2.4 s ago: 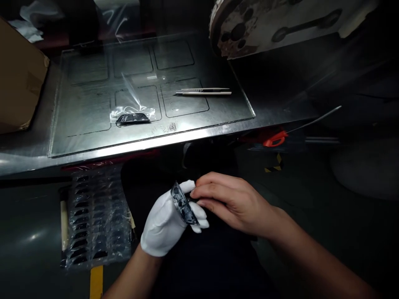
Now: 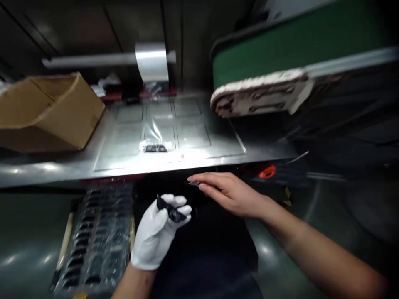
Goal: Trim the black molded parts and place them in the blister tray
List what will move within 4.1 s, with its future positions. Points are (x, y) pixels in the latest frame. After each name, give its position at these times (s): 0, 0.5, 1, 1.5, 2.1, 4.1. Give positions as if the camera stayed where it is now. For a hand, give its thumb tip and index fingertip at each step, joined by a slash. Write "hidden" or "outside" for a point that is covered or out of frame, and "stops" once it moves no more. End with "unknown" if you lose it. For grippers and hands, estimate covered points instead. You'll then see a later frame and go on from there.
black molded part: (170, 209) (184, 220) (179, 219) (180, 215) (185, 219) (171, 209)
utility knife: (196, 184) (192, 212) (189, 216) (189, 224) (193, 207) (193, 215)
left hand: (167, 209)/(170, 200) (178, 214)/(190, 203) (175, 214)/(188, 205) (175, 209)/(187, 201) (184, 214)/(192, 207) (168, 208)/(170, 199)
right hand: (202, 188)/(190, 181) (197, 217)/(186, 210) (194, 219)/(185, 215) (196, 225)/(183, 218) (202, 206)/(188, 198) (198, 213)/(201, 216)

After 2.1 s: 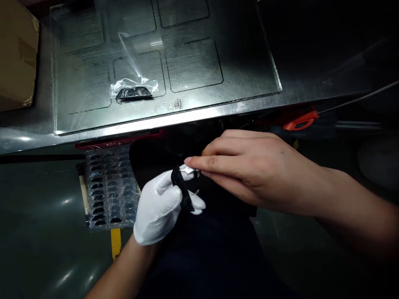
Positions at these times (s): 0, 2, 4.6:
black molded part: (182, 189) (161, 177) hidden
utility knife: (195, 171) (196, 178) (251, 66)
orange air blow gun: (300, 121) (300, 121) (248, 158)
left hand: (180, 183)/(192, 172) (157, 177)/(161, 164) (179, 149)/(182, 150)
right hand: (207, 172)/(186, 162) (202, 179)/(205, 180) (241, 169)/(250, 169)

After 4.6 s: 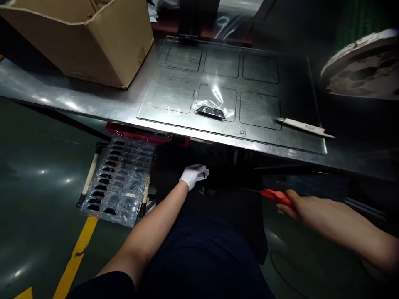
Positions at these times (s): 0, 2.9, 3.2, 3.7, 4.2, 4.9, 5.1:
black molded part: hidden (189, 180) (197, 178) (164, 155) (220, 91) (240, 82) (218, 97)
black molded part: (210, 112) (210, 112) (210, 112) (210, 112) (210, 112) (217, 120) (218, 119)
orange air blow gun: (277, 197) (336, 183) stops
left hand: (205, 165)/(206, 166) (198, 185)/(190, 176) (199, 177)/(197, 169) (163, 157)/(163, 145) (201, 132)/(201, 111) (214, 118)/(215, 122) (216, 126)/(220, 120)
right hand: (270, 205)/(277, 208) (300, 174)/(295, 177) (254, 163)/(246, 166) (180, 168)/(176, 162) (233, 99)/(231, 105) (254, 89)/(252, 94) (234, 98)/(233, 102)

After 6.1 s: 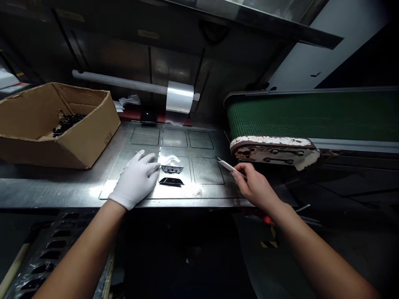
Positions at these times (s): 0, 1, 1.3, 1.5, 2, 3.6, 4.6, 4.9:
black molded part: (171, 181) (171, 181) (175, 182) (175, 180) (155, 227) hidden hidden hidden
utility knife: (232, 169) (226, 176) (219, 169) (221, 170) stops
left hand: (158, 170)/(161, 167) (158, 172)/(162, 167) (171, 181)/(176, 180) (167, 180)/(174, 183) (165, 234)/(170, 225) outside/(51, 297) (163, 229)/(181, 220) (179, 231)/(177, 228)
right hand: (232, 173)/(232, 171) (232, 178)/(225, 173) (225, 175)/(223, 166) (232, 174)/(229, 166) (178, 251)/(175, 249) (179, 260)/(178, 255) outside/(182, 288) (178, 255)/(178, 258)

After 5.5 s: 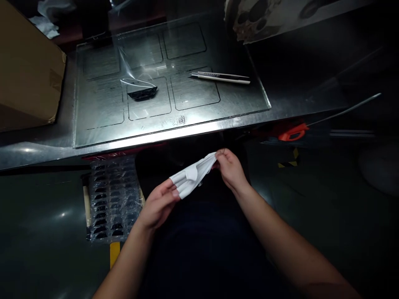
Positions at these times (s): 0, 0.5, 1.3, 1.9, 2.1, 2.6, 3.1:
white fabric glove: (193, 174) (221, 166) (164, 199) (167, 198) (169, 199) (169, 193) hidden
left hand: (182, 189)/(189, 175) (131, 195)/(140, 186) (143, 203)/(131, 196) (141, 207)/(128, 206) (145, 205)/(134, 205) (147, 197)/(139, 194) (152, 192)/(146, 187)
right hand: (215, 152)/(216, 157) (224, 154)/(227, 158) (163, 223)/(141, 207) (164, 223)/(150, 211) (166, 220)/(153, 209) (163, 210)/(151, 201) (164, 199)/(154, 199)

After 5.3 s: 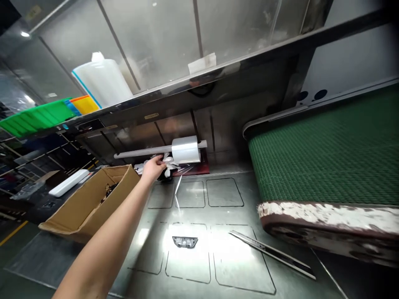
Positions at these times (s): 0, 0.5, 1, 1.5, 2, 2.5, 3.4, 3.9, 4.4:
white fabric glove: hidden (142, 164) (108, 291) outside outside outside outside outside outside
left hand: (165, 162)/(162, 160) (162, 156)/(159, 155) (89, 298)/(100, 268) outside outside outside outside outside outside

